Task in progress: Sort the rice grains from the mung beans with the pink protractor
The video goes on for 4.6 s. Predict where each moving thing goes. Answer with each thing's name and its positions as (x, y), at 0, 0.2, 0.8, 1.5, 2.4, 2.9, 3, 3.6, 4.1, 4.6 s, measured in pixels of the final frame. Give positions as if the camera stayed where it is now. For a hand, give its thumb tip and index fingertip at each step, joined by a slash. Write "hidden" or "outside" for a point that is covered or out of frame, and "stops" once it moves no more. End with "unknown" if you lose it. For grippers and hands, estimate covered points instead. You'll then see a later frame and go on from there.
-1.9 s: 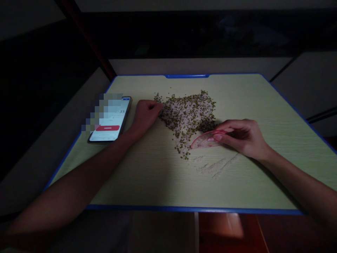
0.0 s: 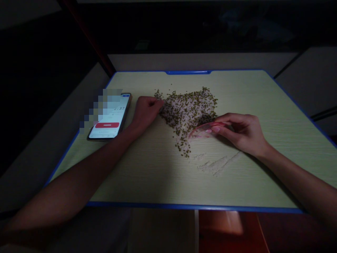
pink translucent protractor: (204, 131) (205, 133) (205, 135) (204, 136) (207, 141) (208, 144) (208, 144) (208, 145) (207, 144) (205, 142)
right hand: (212, 130)/(210, 130) (212, 131)/(210, 130) (213, 133)/(211, 132) (213, 135)/(211, 134) (214, 139)/(213, 138) (216, 141)/(215, 139) (216, 142)/(215, 140) (215, 143)/(214, 141) stops

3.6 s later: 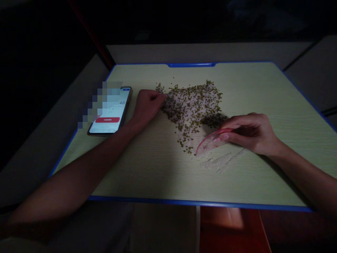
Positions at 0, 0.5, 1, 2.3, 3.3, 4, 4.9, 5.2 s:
pink translucent protractor: (211, 141) (211, 139) (209, 138) (209, 131) (207, 130) (205, 130) (208, 134) (208, 135)
right hand: (219, 139)/(218, 137) (218, 138)/(218, 138) (217, 137)/(217, 135) (218, 130)/(218, 130) (216, 131)/(216, 130) (213, 131)/(210, 129) (215, 132)/(213, 131) (216, 132)/(214, 131)

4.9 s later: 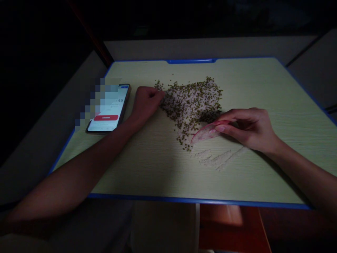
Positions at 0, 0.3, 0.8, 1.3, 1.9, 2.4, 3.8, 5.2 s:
pink translucent protractor: (207, 131) (208, 133) (207, 133) (208, 134) (210, 139) (208, 131) (198, 135) (208, 138)
right hand: (215, 129)/(212, 128) (215, 130)/(213, 129) (216, 131)/(215, 130) (216, 132)/(215, 131) (218, 137)/(218, 136) (217, 130)/(217, 128) (208, 135)/(203, 137) (223, 136)/(220, 135)

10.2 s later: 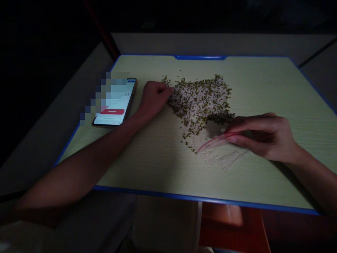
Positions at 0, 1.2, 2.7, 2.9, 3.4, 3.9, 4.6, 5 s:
pink translucent protractor: (215, 142) (209, 136) (206, 135) (204, 136) (211, 138) (210, 139) (209, 142) (209, 133)
right hand: (226, 140)/(224, 140) (222, 137)/(220, 136) (218, 136)/(214, 136) (219, 137)/(214, 136) (224, 137)/(221, 137) (222, 138)/(221, 138) (225, 141)/(223, 141) (224, 129)/(220, 127)

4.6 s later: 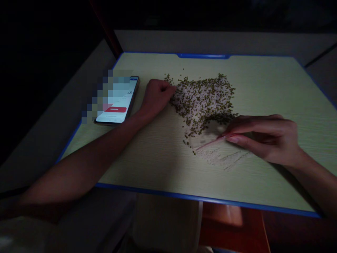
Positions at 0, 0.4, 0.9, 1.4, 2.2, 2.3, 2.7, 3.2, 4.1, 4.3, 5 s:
pink translucent protractor: (212, 141) (212, 133) (196, 135) (197, 133) (204, 137) (202, 137) (204, 142) (203, 145) (208, 136) (208, 135) (205, 138)
right hand: (228, 141)/(226, 140) (228, 129)/(223, 127) (217, 135)/(209, 137) (214, 132)/(208, 132) (218, 133)/(213, 133) (217, 132)/(212, 133) (217, 135)/(213, 135) (217, 139)/(212, 141) (220, 134)/(216, 132) (219, 133)/(215, 133) (217, 134)/(212, 134)

